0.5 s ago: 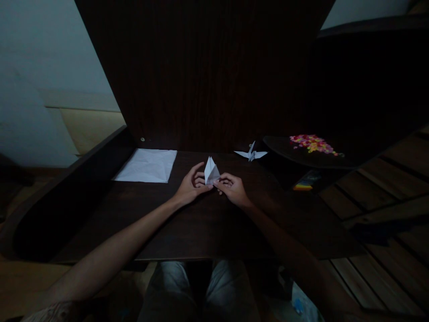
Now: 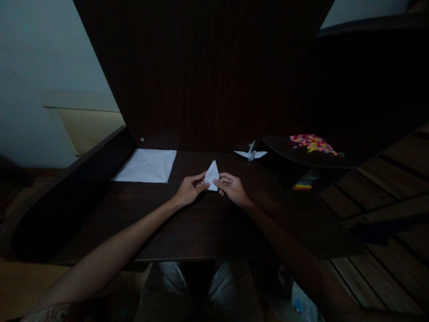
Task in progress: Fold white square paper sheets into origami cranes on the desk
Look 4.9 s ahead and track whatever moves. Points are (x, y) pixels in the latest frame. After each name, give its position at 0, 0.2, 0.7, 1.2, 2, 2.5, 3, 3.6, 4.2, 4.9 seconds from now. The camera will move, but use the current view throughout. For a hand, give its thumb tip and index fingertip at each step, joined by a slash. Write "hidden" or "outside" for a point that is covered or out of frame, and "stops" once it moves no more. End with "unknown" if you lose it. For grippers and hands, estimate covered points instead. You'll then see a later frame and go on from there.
right hand: (214, 182)/(216, 178) (214, 181)/(216, 187) (215, 181)/(217, 190) (212, 183)/(215, 190) (213, 181)/(216, 191) (217, 177)/(220, 187) (213, 183)/(213, 187) (213, 184)/(216, 185) (212, 188)/(216, 185) (211, 191)/(210, 189)

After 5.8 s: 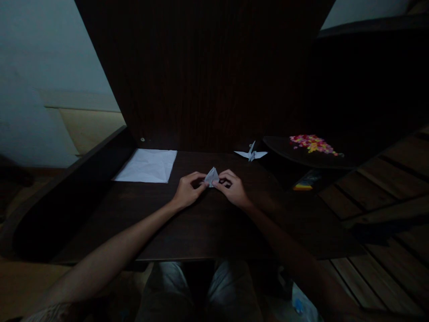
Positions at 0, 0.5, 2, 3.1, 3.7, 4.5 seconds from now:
left hand: (210, 184)/(211, 179) (212, 188)/(211, 174) (207, 181)/(209, 180) (213, 187)/(212, 176) (208, 180)/(206, 165) (207, 180)/(209, 181)
right hand: (214, 183)/(215, 181) (213, 185)/(215, 181) (215, 182)/(216, 179) (216, 183)/(214, 179) (216, 181)/(217, 165) (217, 180)/(215, 180)

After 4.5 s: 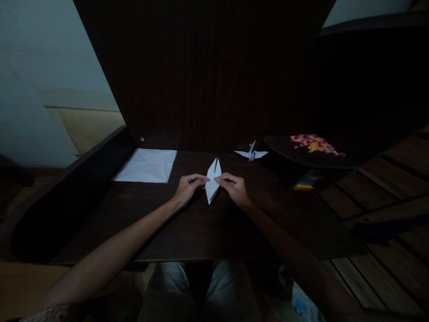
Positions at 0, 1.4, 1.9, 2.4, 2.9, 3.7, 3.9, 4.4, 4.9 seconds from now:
white folded paper crane: (212, 181) (212, 189) (211, 203) (212, 197) (208, 180) (210, 182) (213, 191) (210, 199) (210, 202)
left hand: (206, 180)/(209, 181) (214, 191)/(213, 189) (214, 204)/(219, 201) (215, 198)/(214, 197) (210, 183)/(208, 183) (214, 185)/(213, 181) (215, 194)/(219, 190) (212, 205)/(216, 200) (212, 207)/(217, 203)
right hand: (217, 180)/(215, 180) (217, 182)/(218, 188) (223, 186)/(220, 183) (222, 184)/(223, 179) (212, 185)/(210, 181) (216, 183)/(214, 182) (221, 179)/(218, 180) (222, 187)/(219, 182) (223, 189)/(219, 184)

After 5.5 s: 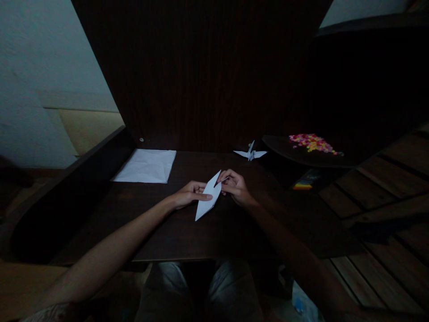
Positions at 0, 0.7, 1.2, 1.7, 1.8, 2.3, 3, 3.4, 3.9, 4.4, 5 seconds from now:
white folded paper crane: (209, 196) (208, 186) (210, 188) (210, 187) (211, 185) (210, 181) (210, 187) (208, 184) (211, 181) (215, 188) (215, 188)
left hand: (213, 201)/(217, 195) (213, 188)/(210, 187) (214, 190)/(210, 189) (215, 189)/(211, 188) (213, 186)/(211, 184) (210, 182)/(209, 178) (210, 185)/(213, 182) (209, 184)/(209, 175) (209, 184)/(204, 174) (215, 191)/(214, 183) (213, 189)/(205, 182)
right hand: (220, 187)/(222, 181) (218, 181)/(222, 178) (219, 178)/(225, 174) (218, 179)/(223, 172) (220, 177)/(223, 171) (220, 178)/(218, 179) (217, 177)/(213, 180) (214, 182)/(213, 182) (216, 182)/(217, 182) (212, 183)/(215, 189) (215, 181)/(218, 186)

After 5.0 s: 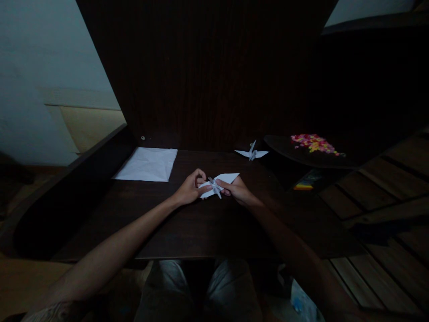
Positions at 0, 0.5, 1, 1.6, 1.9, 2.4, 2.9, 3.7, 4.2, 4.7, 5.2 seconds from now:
white folded paper crane: (216, 187) (217, 185) (216, 187) (215, 187) (215, 187) (214, 188) (213, 189) (212, 190) (214, 188) (215, 186) (212, 178)
left hand: (215, 188)/(206, 181) (214, 187)/(211, 187) (214, 190)/(211, 188) (213, 192)/(209, 191) (212, 190)/(208, 190) (212, 191)/(209, 196) (212, 193)/(207, 196) (211, 196)/(206, 198) (211, 191)/(206, 195) (210, 191)/(203, 183) (209, 184)/(209, 170)
right hand: (216, 181)/(219, 186) (217, 180)/(220, 184) (216, 182)/(219, 185) (217, 182)/(220, 183) (216, 181)/(219, 183) (215, 184)/(217, 185) (216, 184)/(218, 185) (214, 187)/(217, 186) (216, 183)/(217, 185) (220, 180)/(222, 181) (226, 169)/(222, 178)

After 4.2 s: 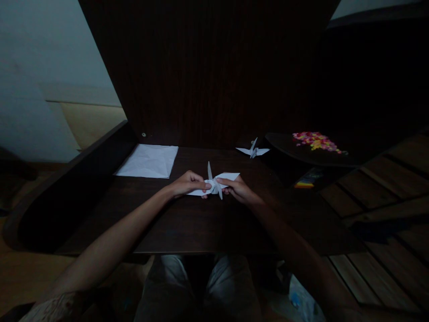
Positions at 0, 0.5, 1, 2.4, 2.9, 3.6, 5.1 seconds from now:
white folded paper crane: (214, 185) (215, 183) (213, 175) (213, 175) (210, 179) (221, 165) (230, 153)
left hand: (212, 188)/(206, 192) (210, 188)/(203, 180) (209, 181)/(210, 167) (206, 175)/(206, 171) (204, 176)/(202, 178) (191, 161)/(194, 160) (191, 165)/(194, 162)
right hand: (217, 180)/(218, 182) (220, 177)/(222, 179) (226, 166)/(222, 175) (221, 175)/(222, 177) (217, 179)/(219, 181) (227, 166)/(227, 170) (246, 155)/(251, 151)

